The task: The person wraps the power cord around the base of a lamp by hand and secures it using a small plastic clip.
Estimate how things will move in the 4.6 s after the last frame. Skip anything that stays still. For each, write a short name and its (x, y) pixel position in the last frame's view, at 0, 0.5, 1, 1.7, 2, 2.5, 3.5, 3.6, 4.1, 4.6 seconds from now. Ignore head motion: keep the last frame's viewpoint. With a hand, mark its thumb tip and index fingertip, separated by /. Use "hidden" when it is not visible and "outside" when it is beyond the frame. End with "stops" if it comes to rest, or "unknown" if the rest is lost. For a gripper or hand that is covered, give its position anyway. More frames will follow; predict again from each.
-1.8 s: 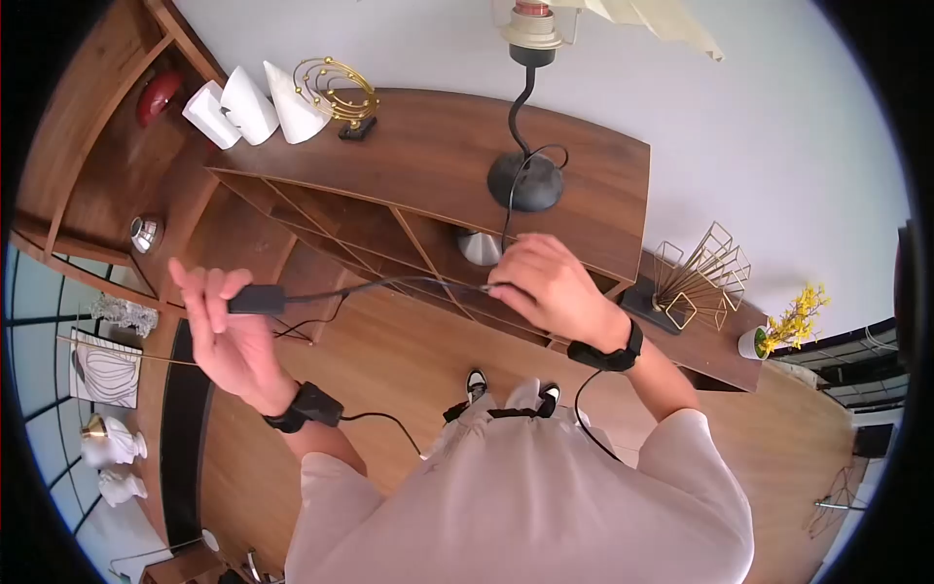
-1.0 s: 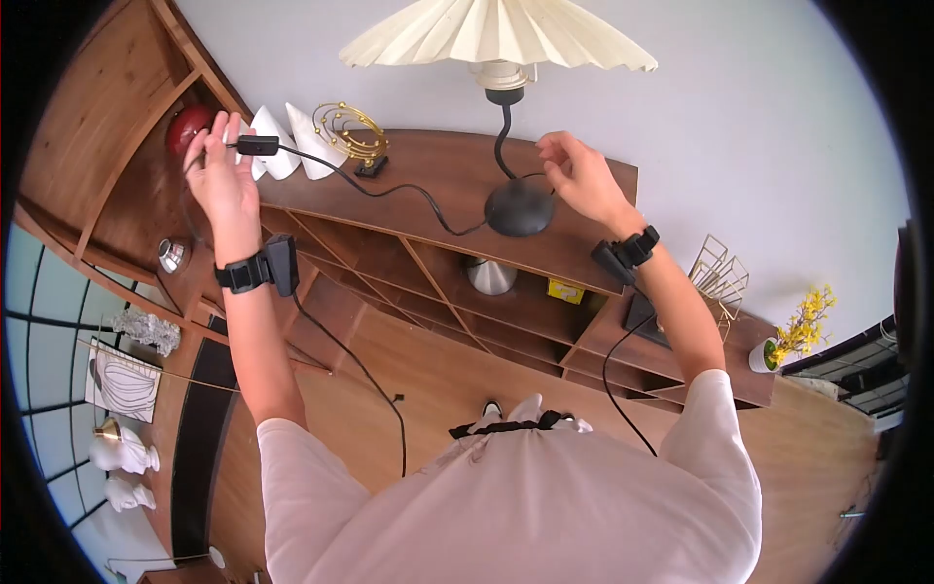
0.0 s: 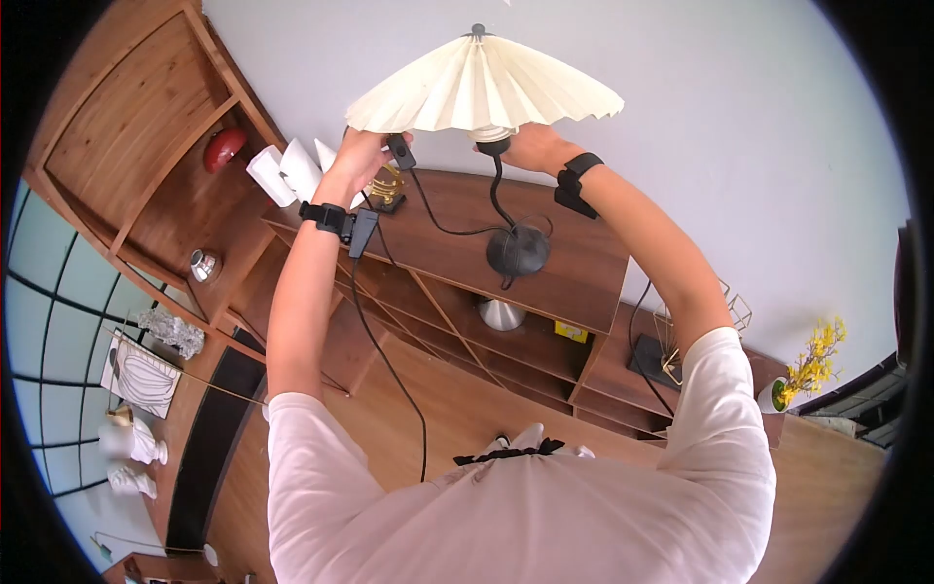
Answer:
black power cord with inline switch: (401, 152) (430, 145) (440, 162) (467, 153) (490, 153) (530, 146) (547, 123) (548, 121) (526, 140) (516, 182)
left hand: (395, 114)/(403, 108) (422, 115)/(432, 111) (402, 136)/(415, 134) (437, 204)/(422, 184) (490, 225)/(471, 208) (468, 227)/(470, 207) (478, 214)/(484, 187) (482, 219)/(492, 192) (503, 197)/(498, 206) (503, 198)/(505, 206)
right hand: (489, 147)/(492, 131) (477, 153)/(466, 137) (426, 150)/(418, 148) (476, 153)/(471, 143) (497, 157)/(495, 150) (539, 154)/(549, 152) (536, 123)/(551, 119) (534, 118)/(550, 115) (510, 146)/(521, 121) (528, 206)/(525, 173)

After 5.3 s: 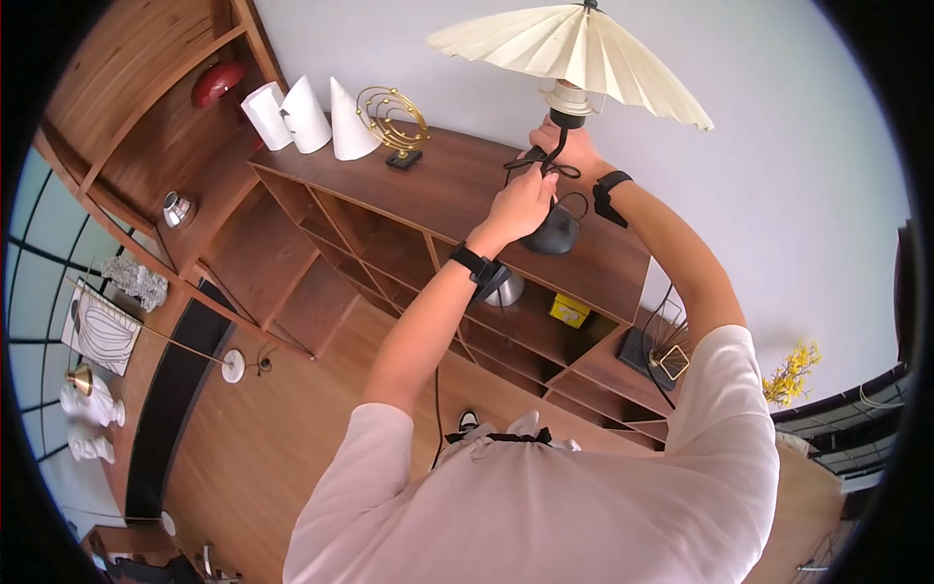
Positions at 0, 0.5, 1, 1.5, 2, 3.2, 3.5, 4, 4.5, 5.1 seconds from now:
black power cord with inline switch: (536, 155) (535, 159) (536, 161) (539, 158) (540, 161) (640, 148) (676, 189) (706, 269) (665, 318) (633, 234)
left hand: (552, 175)/(548, 181) (559, 186)/(542, 185) (497, 304)/(476, 291) (502, 306)/(499, 303) (493, 321)/(497, 327) (402, 168)/(402, 159) (464, 132)/(465, 126) (547, 112)/(549, 107) (610, 132)/(622, 123) (603, 151)/(611, 150)
right hand: (536, 154)/(543, 146) (541, 166)/(546, 154) (525, 170)/(547, 157) (528, 165)/(547, 156) (531, 170)/(546, 152) (630, 148)/(646, 154) (668, 193)/(681, 207) (689, 267)/(692, 288) (654, 327)/(664, 328) (657, 211)/(687, 179)

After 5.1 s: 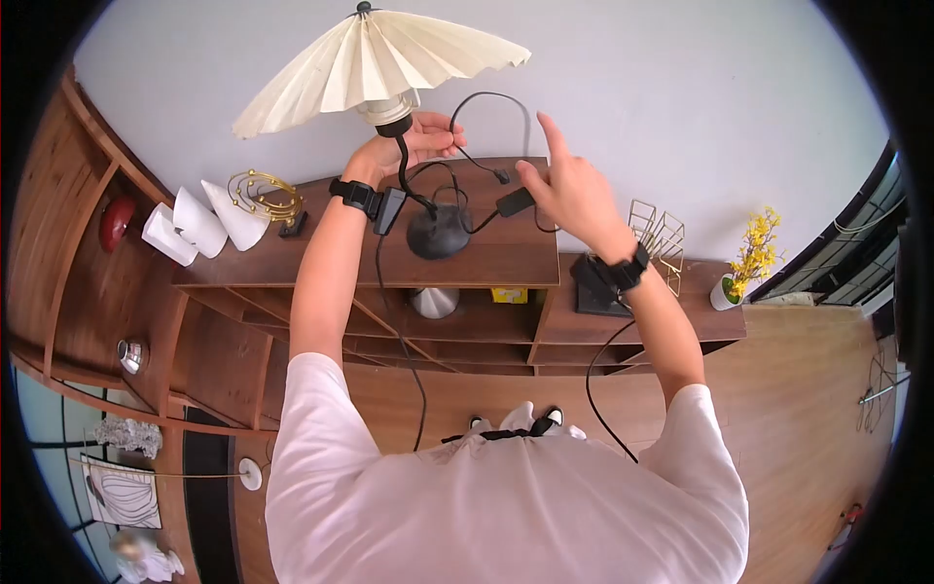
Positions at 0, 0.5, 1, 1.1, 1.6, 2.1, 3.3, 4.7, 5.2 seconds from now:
black power cord with inline switch: (514, 201) (481, 193) (490, 196) (488, 197) (546, 191) (574, 271) (395, 377) (287, 159) (356, 129)
left hand: (450, 136)/(460, 130) (449, 148)/(456, 148) (444, 142)/(460, 143) (446, 141)/(462, 144) (387, 134)/(398, 132) (488, 319)/(494, 309) (408, 381)/(424, 356) (295, 147)/(291, 144) (364, 127)/(358, 126)
right hand: (524, 168)/(544, 121) (474, 153)/(441, 111) (479, 152)/(442, 115) (479, 155)/(447, 123) (547, 142)/(560, 137) (615, 222)/(631, 237) (638, 302)/(615, 329) (530, 365)/(532, 386) (454, 383)/(472, 398)

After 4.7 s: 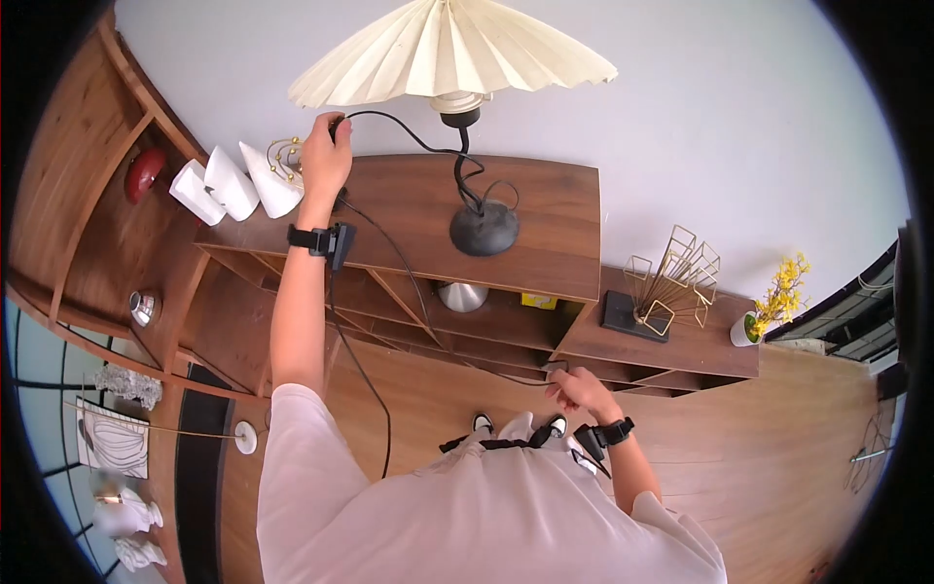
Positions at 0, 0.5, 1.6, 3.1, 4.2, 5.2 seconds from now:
black power cord with inline switch: (337, 131) (411, 111) (429, 116) (503, 179) (548, 140) (619, 134)
left hand: (346, 120)/(342, 116) (420, 110)/(413, 108) (433, 112)/(428, 105) (472, 134)/(473, 127) stops
right hand: (553, 375)/(551, 396) (473, 382)/(488, 399) (524, 161)/(509, 138) (491, 143)/(497, 144) (572, 86)/(576, 90) (623, 85)/(632, 91)

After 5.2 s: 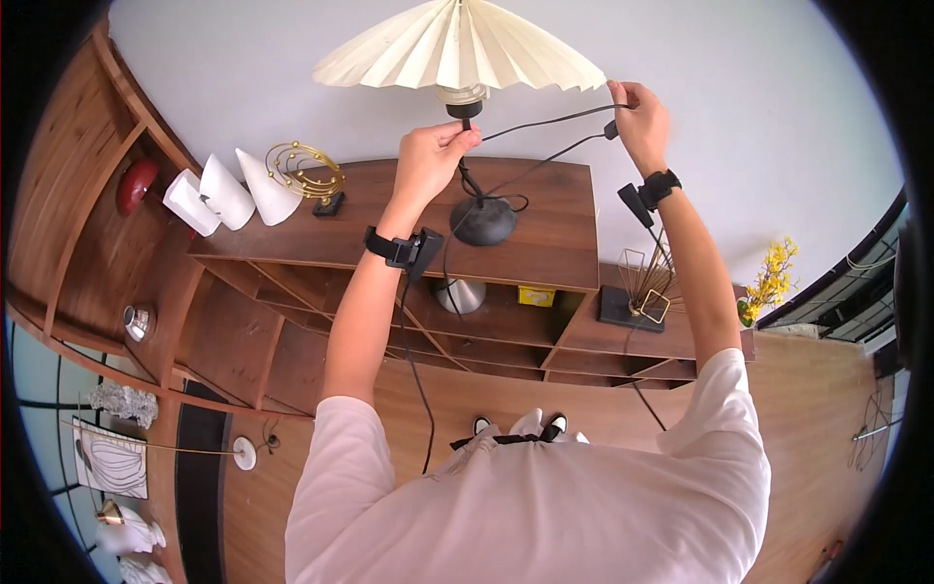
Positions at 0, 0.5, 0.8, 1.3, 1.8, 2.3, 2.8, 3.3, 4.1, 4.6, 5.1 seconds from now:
black power cord with inline switch: (611, 130) (641, 151) (642, 149) (624, 175) (607, 191) (598, 206) (591, 218) (603, 230) (588, 271) (589, 282) (556, 310)
right hand: (614, 85)/(621, 90) (631, 100)/(631, 117) (634, 102)/(637, 115) (623, 144)/(629, 153) (600, 195)/(591, 166) (603, 219)/(560, 188) (498, 191)/(501, 189) (486, 150)/(494, 148) (635, 141)/(631, 151) (660, 201)/(654, 208) (560, 177)/(559, 161)

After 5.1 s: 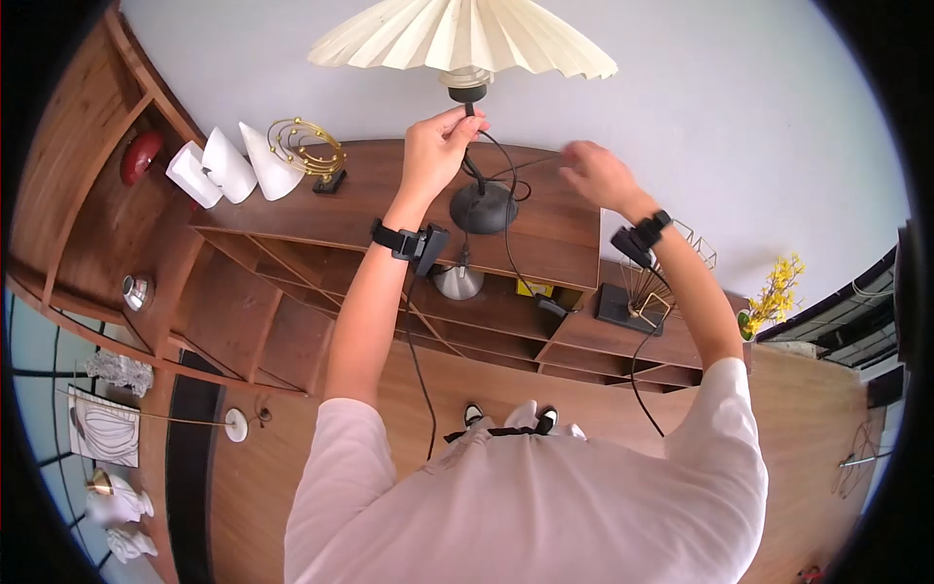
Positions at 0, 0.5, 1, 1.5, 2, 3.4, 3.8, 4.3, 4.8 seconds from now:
black power cord with inline switch: (550, 307) (549, 305) (550, 306) (538, 318) (458, 306) (482, 308) (579, 265) (577, 262) (479, 272)
right hand: (567, 169)/(567, 153) (492, 174)/(491, 173) (475, 140)/(482, 142) (576, 145)/(579, 144) (612, 194)/(611, 188) (512, 186)/(508, 197) (553, 152)/(538, 166) (552, 161)/(539, 173) (487, 219)/(471, 230)

